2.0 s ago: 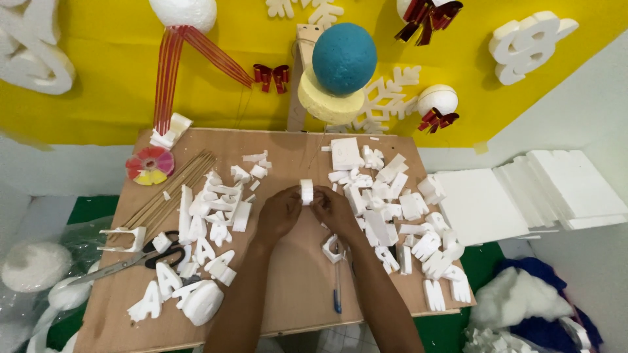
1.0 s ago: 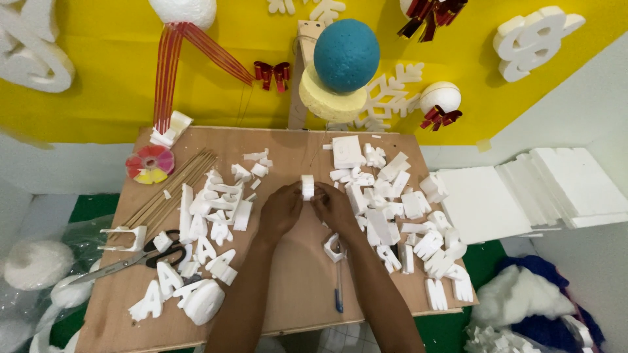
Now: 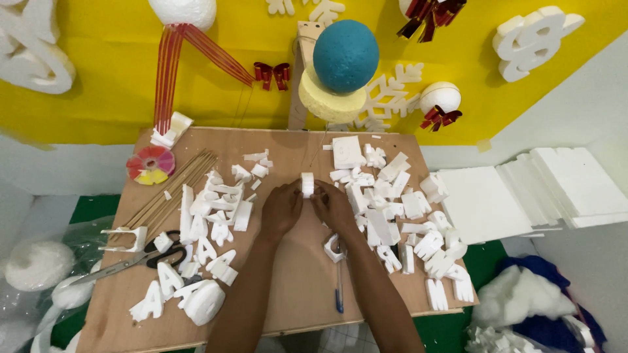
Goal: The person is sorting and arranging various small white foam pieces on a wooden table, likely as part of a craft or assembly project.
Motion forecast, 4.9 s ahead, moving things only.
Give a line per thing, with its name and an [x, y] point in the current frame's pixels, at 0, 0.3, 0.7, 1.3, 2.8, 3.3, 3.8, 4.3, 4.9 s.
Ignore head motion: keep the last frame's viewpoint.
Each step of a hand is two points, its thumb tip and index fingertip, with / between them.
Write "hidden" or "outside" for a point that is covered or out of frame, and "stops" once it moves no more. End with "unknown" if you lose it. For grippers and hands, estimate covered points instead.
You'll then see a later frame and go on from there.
white foam letter O: [307, 185] [306, 184] [307, 184] [307, 182] [307, 178] [306, 177] [306, 174] stops
left hand: [302, 192]/[302, 187] [302, 194]/[302, 185] [303, 194]/[302, 184] [303, 189]/[303, 191] [302, 187]/[302, 177] stops
right hand: [312, 195]/[313, 182] [312, 196]/[313, 181] [312, 195]/[313, 181] [310, 193]/[314, 179] [311, 188]/[313, 173] [310, 188]/[312, 172] [310, 185]/[312, 170] stops

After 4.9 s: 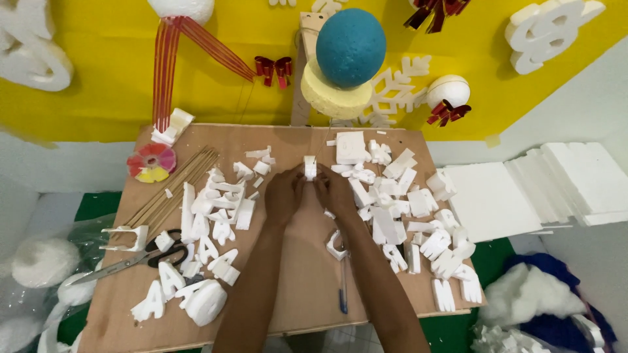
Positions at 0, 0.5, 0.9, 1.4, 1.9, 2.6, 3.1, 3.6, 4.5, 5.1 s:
white foam letter O: [309, 168] [309, 166] [308, 164] [305, 161] [301, 159] [288, 176] [286, 209] [285, 210] [273, 254] [281, 252]
white foam letter O slice: hidden hidden hidden [315, 160] [317, 161] [313, 175] [314, 178] [344, 183] [295, 252] [295, 252]
left hand: [305, 177]/[305, 171] [304, 176]/[303, 168] [305, 173]/[303, 168] [299, 170]/[299, 163] [293, 168]/[292, 162] [279, 190]/[278, 183] [277, 224]/[276, 217] [275, 226]/[274, 219] [272, 275]/[273, 254] [286, 268]/[269, 249]
right hand: [316, 179]/[316, 165] [317, 176]/[317, 162] [315, 175]/[317, 161] [318, 172]/[318, 162] [323, 170]/[324, 164] [347, 180]/[345, 171] [322, 191]/[327, 177] [347, 195]/[353, 191] [363, 272]/[362, 266] [361, 272]/[361, 266]

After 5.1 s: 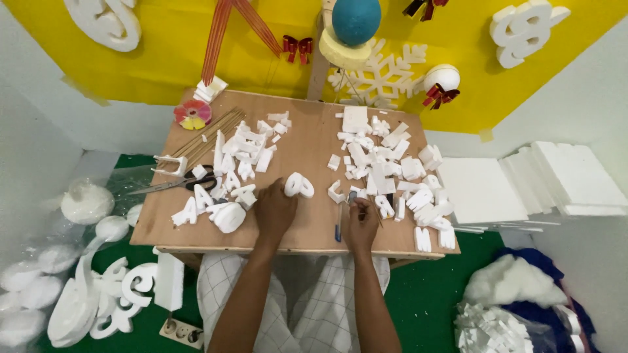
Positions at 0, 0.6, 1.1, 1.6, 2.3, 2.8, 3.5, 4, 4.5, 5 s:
white foam letter O: [292, 184] [307, 180] [290, 182] [282, 185] [279, 183] [273, 181] stops
white foam letter O slice: [305, 187] [308, 190] [293, 190] [286, 190] [284, 188] [282, 179] stops
U-shaped foam offcut: [336, 193] [336, 193] [336, 193] [336, 193] [336, 193] [336, 193] [303, 182] [311, 177] [312, 164] [314, 149]
foam offcut with letter holes: [253, 147] [253, 147] [253, 147] [253, 147] [253, 147] [253, 147] [253, 147] [253, 147] [252, 147] [282, 151]
left hand: [295, 196]/[283, 182] [322, 205]/[296, 168] [292, 196]/[292, 179] [282, 198]/[285, 186] [286, 196]/[280, 182] [292, 214]/[294, 200] [251, 194]/[256, 186] [309, 181]/[311, 170] [260, 159]/[237, 133] [286, 159]/[270, 122]
right hand: [355, 204]/[356, 200] [357, 206]/[357, 201] [356, 207]/[358, 201] [332, 210]/[334, 204] [329, 212]/[329, 202] [333, 213]/[331, 200] [304, 192]/[302, 176] [319, 172]/[316, 167] [333, 172]/[339, 148] [320, 171]/[334, 148]

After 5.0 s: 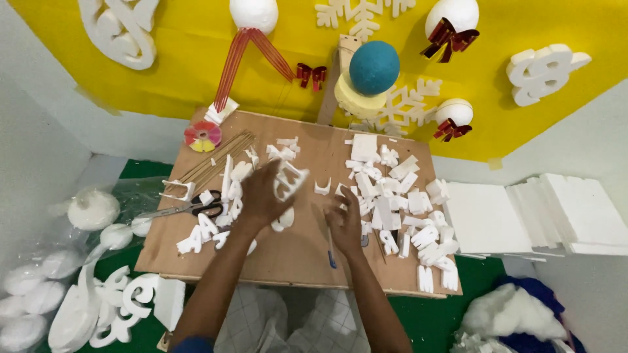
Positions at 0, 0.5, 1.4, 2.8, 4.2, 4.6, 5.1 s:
white foam letter O: [280, 223] [280, 223] [280, 223] hidden [276, 210] [279, 210] [290, 204]
foam offcut with letter holes: [289, 182] [359, 188] [352, 197] stops
white foam letter A: [251, 221] [251, 221] [251, 221] [251, 221] [251, 221] [251, 221] [262, 213]
white foam letter M: [237, 247] [237, 247] [237, 247] [237, 247] [252, 246] [269, 240] [277, 235]
left hand: [294, 196]/[280, 158] [277, 200]/[275, 185] [248, 173]/[247, 165] [242, 197]/[240, 178] [237, 254]/[246, 229] [254, 245]/[253, 224] [271, 238]/[266, 220]
right hand: [327, 210]/[342, 188] [347, 196]/[373, 179] [334, 215]/[338, 203] [243, 204]/[252, 188] [280, 222]/[278, 199] [281, 212]/[280, 199] [291, 213]/[295, 194]

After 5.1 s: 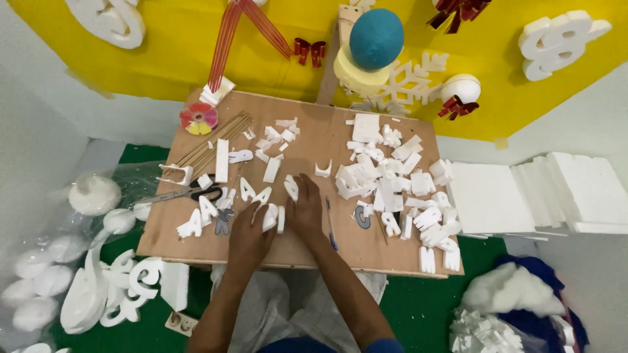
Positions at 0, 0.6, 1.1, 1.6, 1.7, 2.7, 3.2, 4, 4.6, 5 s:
white foam letter O: [291, 187] [297, 194] [306, 196] [306, 196] [306, 196] [299, 199] [302, 199] [299, 185] hidden hidden
white foam letter A: [190, 225] [190, 225] [193, 219] [195, 213] [192, 214] [260, 210] [258, 210] hidden hidden hidden
white foam letter A: [207, 210] [207, 210] [206, 208] [199, 202] [196, 201] [271, 211] [272, 211] hidden hidden hidden
white foam letter M: [279, 219] [255, 234] [254, 243] stops
left hand: [272, 222]/[267, 204] [277, 237]/[266, 205] [213, 217]/[199, 205] [207, 212]/[190, 202] [206, 213]/[188, 204] [276, 210]/[266, 192] [265, 205]/[265, 194] [266, 202]/[267, 190] [274, 192]/[273, 185] [273, 197]/[277, 188]
right hand: [292, 196]/[296, 177] [290, 195]/[296, 174] [239, 200]/[248, 181] [244, 198]/[250, 185] [249, 198]/[250, 184] [294, 210]/[297, 192] [291, 208]/[304, 192] [293, 205]/[309, 190] [282, 211]/[297, 191] [294, 210]/[309, 191]

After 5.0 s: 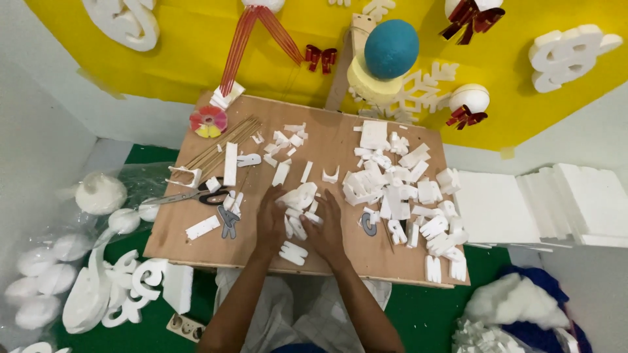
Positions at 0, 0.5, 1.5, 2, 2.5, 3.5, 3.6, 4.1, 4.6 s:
rectangular foam block: [281, 174] [281, 174] [277, 179] [268, 210] stops
bunch of small foam scraps: [286, 141] [286, 141] [291, 141] [282, 156] [269, 175] stops
left hand: [280, 202]/[284, 192] [257, 160]/[261, 150] [293, 153]/[297, 145] [285, 175]/[292, 169] [266, 136]/[261, 131] [283, 141]/[286, 136] [259, 136]/[261, 134] [262, 152]/[257, 146] [276, 91]/[275, 88]
right hand: [301, 215]/[315, 197] [278, 205]/[294, 180] [288, 214]/[296, 191] [287, 211]/[295, 191] [291, 204]/[297, 187] [294, 200]/[296, 187] stops

